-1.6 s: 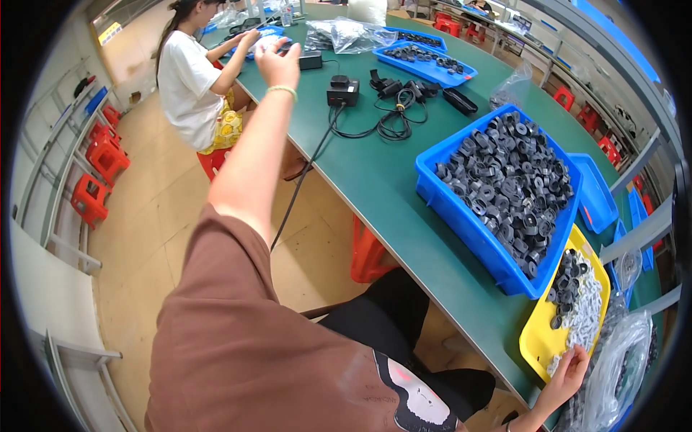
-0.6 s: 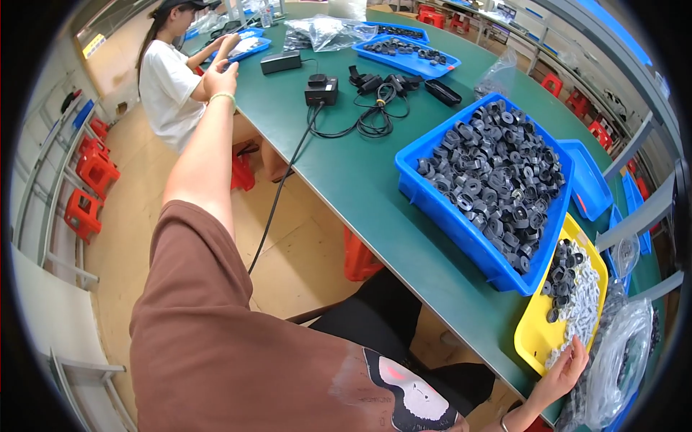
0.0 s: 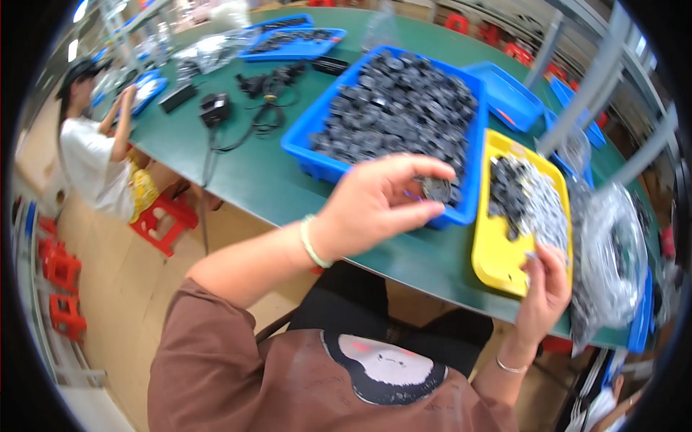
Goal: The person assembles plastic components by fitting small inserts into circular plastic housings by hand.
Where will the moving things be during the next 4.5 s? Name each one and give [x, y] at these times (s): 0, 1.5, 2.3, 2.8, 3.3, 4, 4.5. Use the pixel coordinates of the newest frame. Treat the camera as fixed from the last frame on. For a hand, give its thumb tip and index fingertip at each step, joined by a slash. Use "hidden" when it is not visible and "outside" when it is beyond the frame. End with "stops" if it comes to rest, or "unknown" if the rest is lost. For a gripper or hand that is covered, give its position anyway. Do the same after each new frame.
dark gray round housing: [436, 189] [485, 259] [483, 263] [483, 279] [479, 301] [492, 293] hidden
small white plastic insert: [531, 256] [485, 259] hidden hidden hidden hidden hidden
left hand: [433, 207]/[445, 173] [483, 266]/[493, 246] [481, 269]/[490, 257] [475, 277]/[486, 270] [471, 291]/[483, 292] [482, 288]/[497, 278] [503, 235]/[517, 220]
right hand: [532, 262]/[535, 249] [496, 264]/[499, 254] [489, 276]/[494, 269] [512, 278]/[519, 264] [474, 305]/[492, 295] [493, 295]/[510, 287] [574, 265]/[577, 257]

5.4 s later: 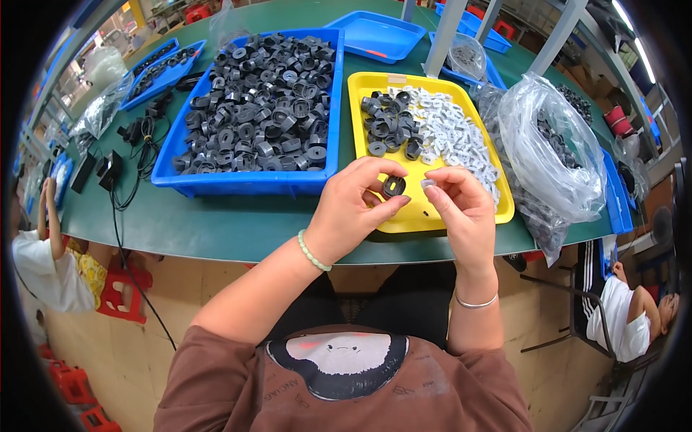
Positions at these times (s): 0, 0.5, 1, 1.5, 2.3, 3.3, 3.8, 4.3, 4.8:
dark gray round housing: [394, 187] [388, 194] [392, 188] [400, 183] [407, 191] [410, 211] [407, 194] [402, 193] [579, 154]
small white plastic insert: [428, 185] [401, 187] [393, 188] hidden hidden hidden hidden hidden hidden
left hand: [399, 200]/[402, 173] [398, 205]/[404, 170] [392, 201]/[397, 175] [396, 200]/[405, 170] [407, 198]/[419, 188] [395, 205]/[420, 201] [399, 198]/[416, 182] [397, 199]/[410, 183] [324, 154]/[338, 115]
right hand: [428, 189]/[428, 177] [409, 193]/[413, 193] [403, 186]/[406, 194] [407, 182]/[415, 180] [423, 193]/[429, 187] [397, 220]/[430, 222] [400, 215]/[415, 207] [408, 201]/[415, 191] [576, 146]/[580, 137]

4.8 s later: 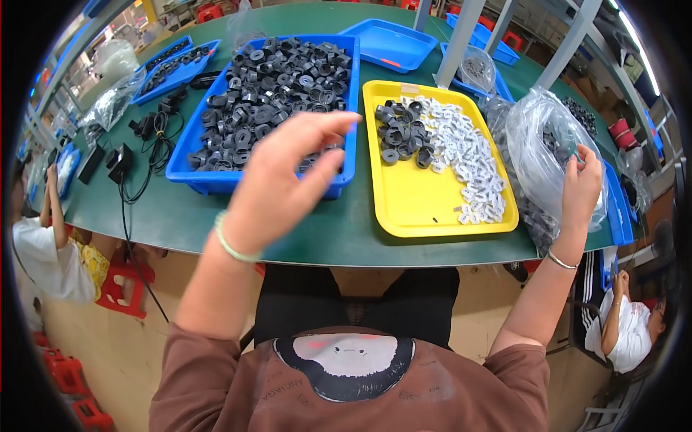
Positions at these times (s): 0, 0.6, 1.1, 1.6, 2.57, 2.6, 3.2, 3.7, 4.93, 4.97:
dark gray round housing: hidden [316, 141] [307, 121] hidden hidden hidden hidden [416, 177] stops
small white plastic insert: hidden hidden [444, 160] [453, 154] [414, 173] [416, 170] [432, 173] [439, 181] [419, 176] [420, 176]
left hand: [338, 159]/[353, 122] [316, 158]/[324, 135] [309, 134]/[312, 116] [361, 160]/[372, 133] [406, 207]/[416, 186] [405, 206]/[416, 185] [400, 249]/[403, 236] [417, 194]/[417, 173] [417, 179]/[423, 161] [418, 179]/[424, 162]
right hand: [575, 154]/[580, 145] [442, 171]/[445, 162] [447, 166]/[448, 158] [453, 159]/[456, 148] [421, 181]/[425, 178] [420, 178]/[424, 175] [435, 181]/[441, 176] [445, 187]/[448, 180] [426, 176]/[427, 167] [428, 177]/[428, 168]

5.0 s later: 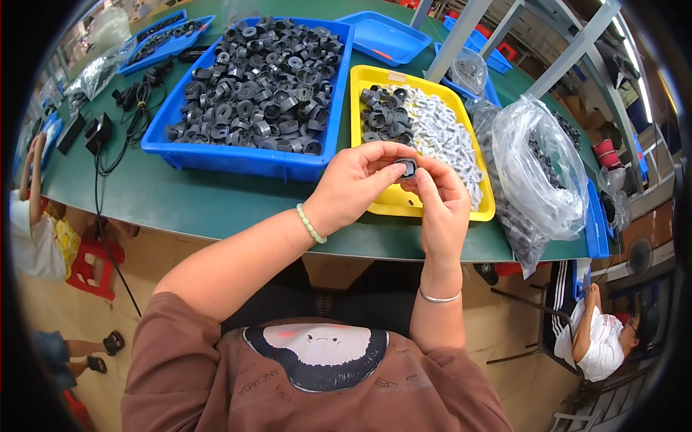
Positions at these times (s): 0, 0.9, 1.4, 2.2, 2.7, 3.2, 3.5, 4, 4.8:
dark gray round housing: [405, 168] [398, 178] [404, 173] [398, 183] [415, 174] [556, 162] hidden hidden hidden
dark gray round housing: hidden hidden hidden hidden hidden hidden hidden [281, 114] [399, 178]
small white plastic insert: hidden hidden hidden hidden hidden hidden hidden [439, 156] [417, 168]
left hand: [404, 171]/[412, 155] [398, 178]/[405, 166] [397, 175]/[412, 160] [398, 178]/[413, 174] [402, 178]/[411, 164] [379, 166]/[396, 145] [282, 108]/[292, 90] [271, 119]/[282, 106] [397, 193]/[402, 162]
right hand: [415, 170]/[416, 161] [412, 180]/[413, 171] [411, 175]/[417, 167] [395, 196]/[416, 186] [424, 179]/[420, 175] [549, 171]/[554, 161] [490, 158]/[492, 143] [435, 161]/[441, 155] [419, 177]/[418, 157]

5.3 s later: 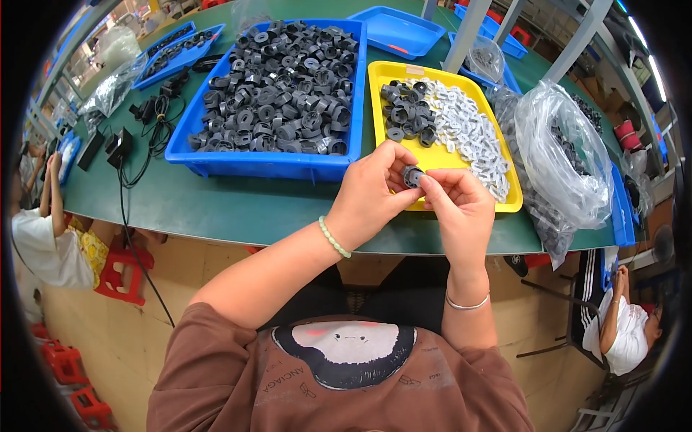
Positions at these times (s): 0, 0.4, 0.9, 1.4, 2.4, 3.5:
left hand: [420, 188]/[412, 162] [414, 185]/[410, 157] [415, 173]/[421, 151] [417, 172]/[424, 159] stops
right hand: [425, 179]/[427, 175] [419, 171]/[421, 170] [431, 167]/[431, 161] [431, 174]/[431, 166] [426, 176]/[423, 158] [430, 175]/[426, 157]

